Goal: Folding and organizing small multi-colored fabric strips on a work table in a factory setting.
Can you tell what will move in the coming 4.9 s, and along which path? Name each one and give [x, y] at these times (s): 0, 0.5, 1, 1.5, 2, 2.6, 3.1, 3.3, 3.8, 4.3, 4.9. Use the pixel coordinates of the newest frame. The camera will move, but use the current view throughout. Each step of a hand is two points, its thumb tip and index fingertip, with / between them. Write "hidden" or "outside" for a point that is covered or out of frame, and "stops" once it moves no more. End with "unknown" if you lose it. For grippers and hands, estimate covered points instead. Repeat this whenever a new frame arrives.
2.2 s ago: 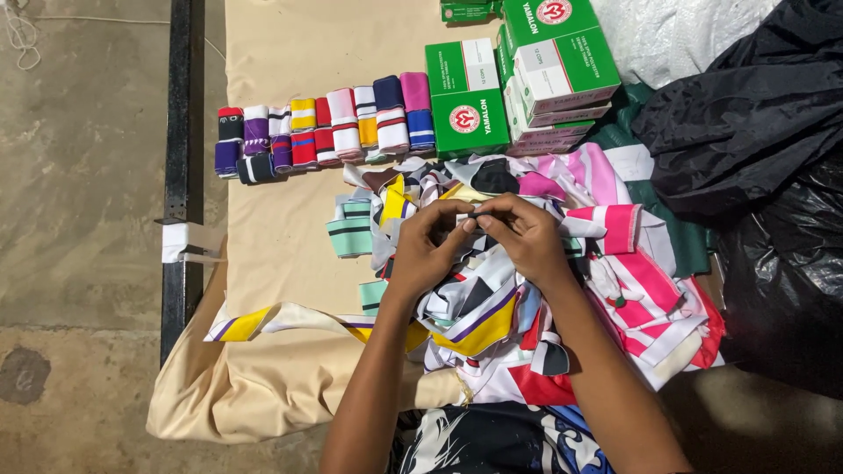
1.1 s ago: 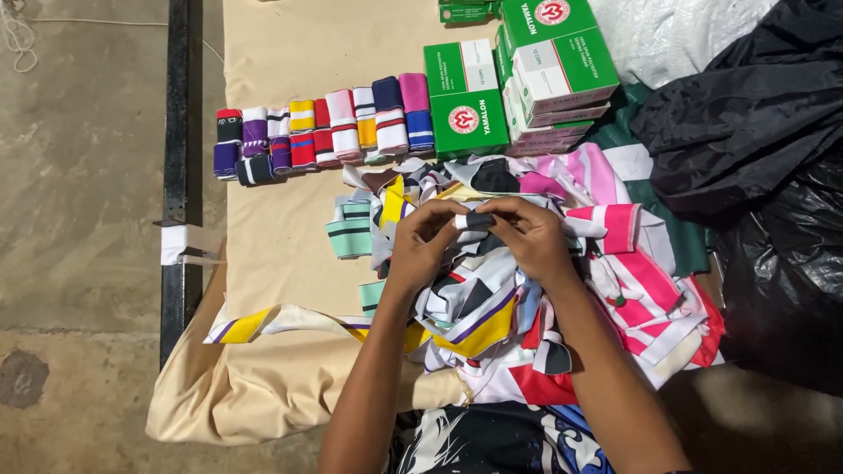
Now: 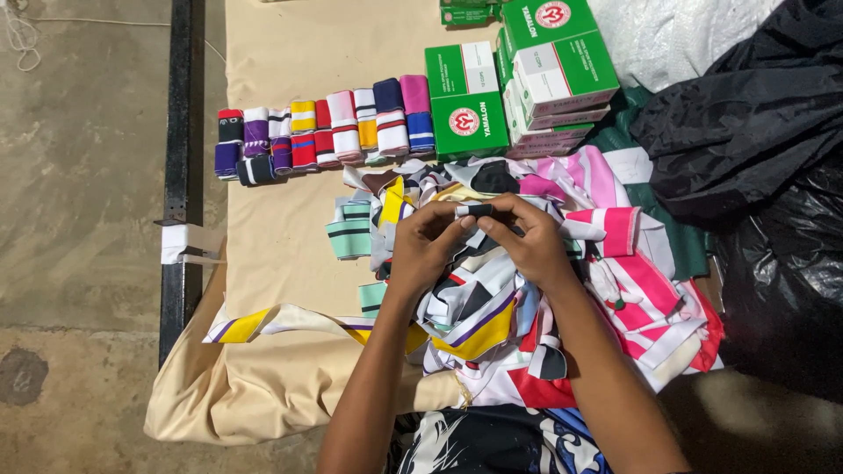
black, white and grey fabric strip: [474, 211] [470, 219] [465, 227] [478, 217] [478, 219] [478, 219] [477, 225] [483, 228] [487, 234] [475, 228] [476, 224]
left hand: [472, 220]/[470, 208] [460, 225]/[460, 207] [450, 221]/[460, 209] [470, 219]/[474, 193] [474, 227]/[470, 220] [470, 227]/[466, 218] [468, 230]/[466, 217] [468, 231]/[470, 217] [470, 227]/[476, 218] [468, 229]/[471, 217] [472, 220]/[477, 211]
right hand: [487, 218]/[482, 209] [481, 223]/[480, 213] [481, 222]/[472, 222] [490, 220]/[490, 216] [491, 224]/[488, 195] [484, 228]/[477, 217] [486, 228]/[479, 213] [492, 227]/[485, 216] [501, 225]/[491, 222] [484, 229]/[479, 218] [488, 226]/[484, 215]

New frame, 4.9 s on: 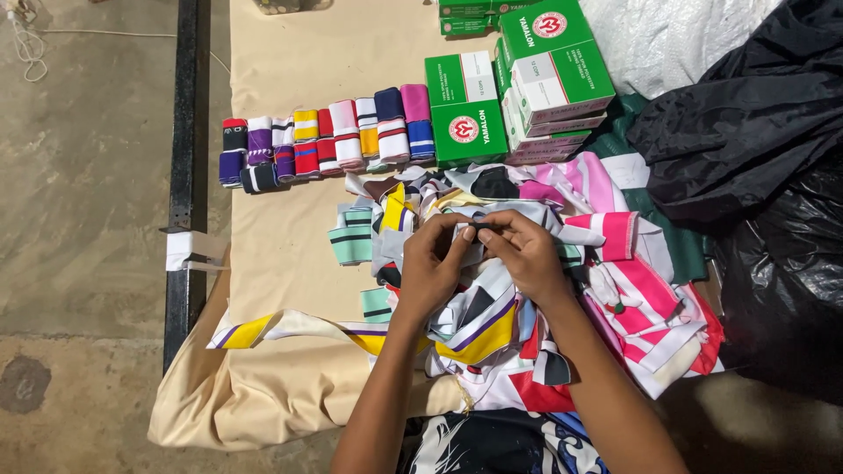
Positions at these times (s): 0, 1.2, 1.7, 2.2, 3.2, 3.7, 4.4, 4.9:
black, white and grey fabric strip: [473, 230] [475, 239] [476, 234] [480, 227] [485, 219] [513, 211] [512, 221] [485, 217]
left hand: [469, 226]/[473, 218] [456, 231]/[468, 224] [470, 233]/[471, 226] [473, 227]/[471, 213] [479, 226]/[475, 211] [475, 246]/[467, 234] [492, 254]/[506, 229] [476, 228]/[469, 198]
right hand: [485, 232]/[481, 221] [492, 236]/[484, 231] [486, 235]/[486, 221] [489, 234]/[484, 226] [503, 225]/[495, 219] [531, 207]/[530, 194] [533, 196]/[532, 196] [492, 219]/[492, 206]

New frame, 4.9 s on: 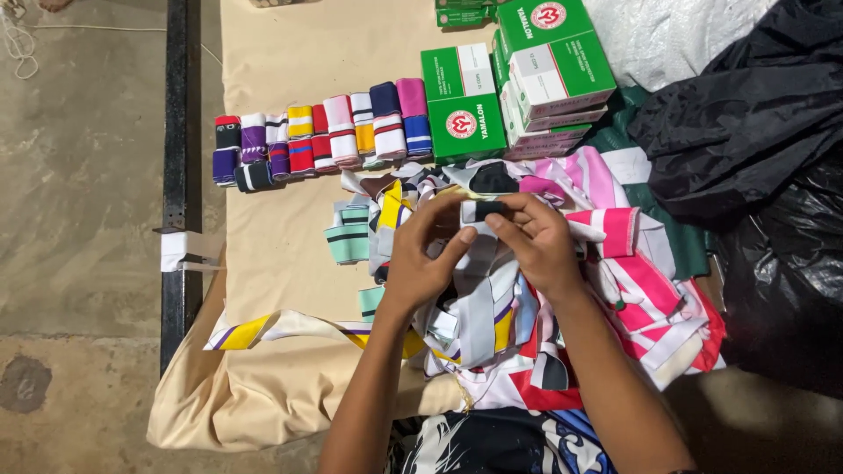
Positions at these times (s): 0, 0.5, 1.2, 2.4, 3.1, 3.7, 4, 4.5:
black, white and grey fabric strip: [483, 216] [473, 224] [473, 225] stops
left hand: [474, 228]/[467, 197] [463, 223]/[467, 205] [467, 229]/[467, 214] [465, 231]/[468, 217] [470, 227]/[473, 219] [466, 226]/[473, 221] [466, 230]/[467, 221] [464, 230]/[467, 228]
right hand: [491, 218]/[490, 205] [485, 224]/[479, 211] [480, 230]/[484, 210] [482, 233]/[482, 202] [485, 228]/[481, 218] [480, 233]/[478, 219] [489, 228]/[483, 222] [480, 234]/[478, 222]

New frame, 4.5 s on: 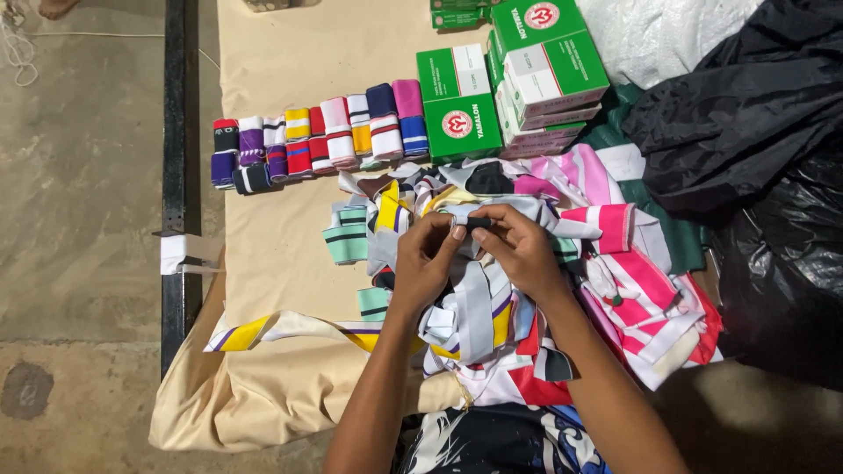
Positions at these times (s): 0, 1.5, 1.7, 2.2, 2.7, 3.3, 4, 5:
left hand: [461, 227]/[463, 225] [455, 228]/[450, 207] [458, 226]/[459, 220] [461, 229]/[463, 219] [462, 230]/[463, 218] [455, 229]/[454, 214] [462, 233]/[461, 212] [457, 222]/[462, 215]

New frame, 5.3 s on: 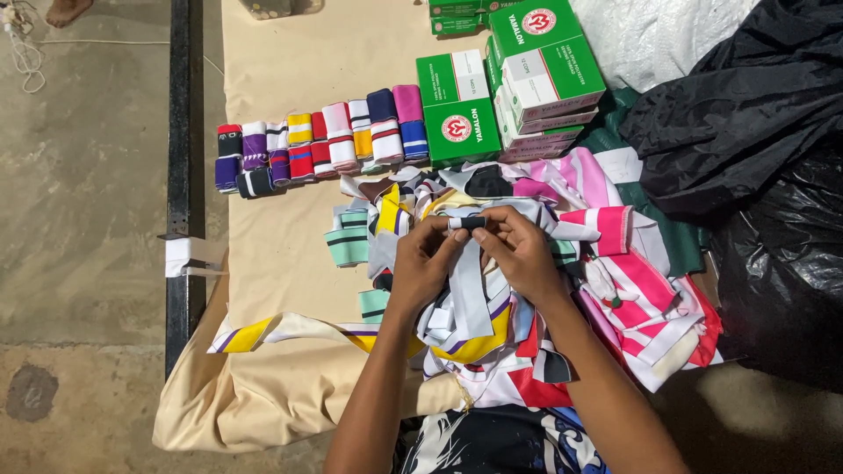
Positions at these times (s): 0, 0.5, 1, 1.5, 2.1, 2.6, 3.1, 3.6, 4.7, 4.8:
left hand: [461, 231]/[463, 223] [450, 229]/[459, 217] [459, 225]/[460, 207] [465, 229]/[465, 217] [460, 236]/[458, 214] stops

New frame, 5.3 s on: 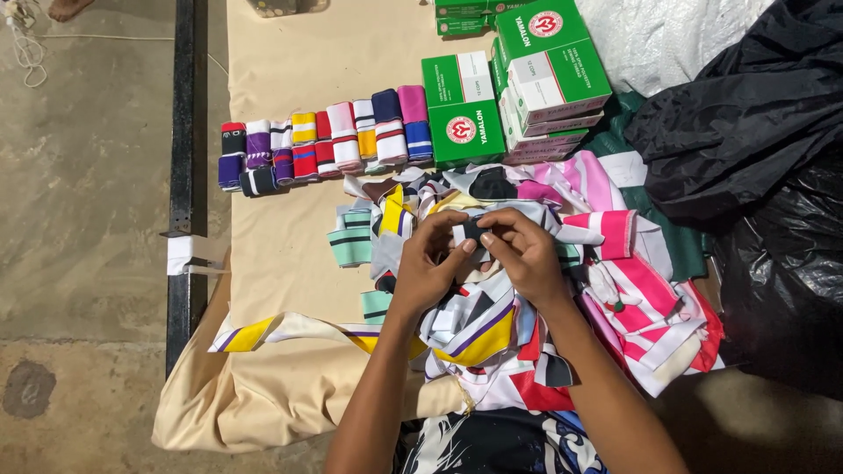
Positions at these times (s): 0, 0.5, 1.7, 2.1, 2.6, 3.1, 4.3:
black, white and grey fabric strip: [470, 232] [464, 220] [464, 225] [469, 226] [477, 237] [473, 229] [362, 149]
left hand: [470, 241]/[466, 214] [455, 226]/[455, 216] [454, 229]/[460, 220] [465, 230]/[468, 219] [462, 250]/[466, 227] [466, 235]/[467, 223] [364, 156]/[362, 154]
right hand: [486, 236]/[479, 223] [483, 230]/[474, 209] [490, 232]/[485, 191] [479, 237]/[474, 218] [497, 230]/[486, 219] [487, 234]/[485, 209] [488, 230]/[480, 217]

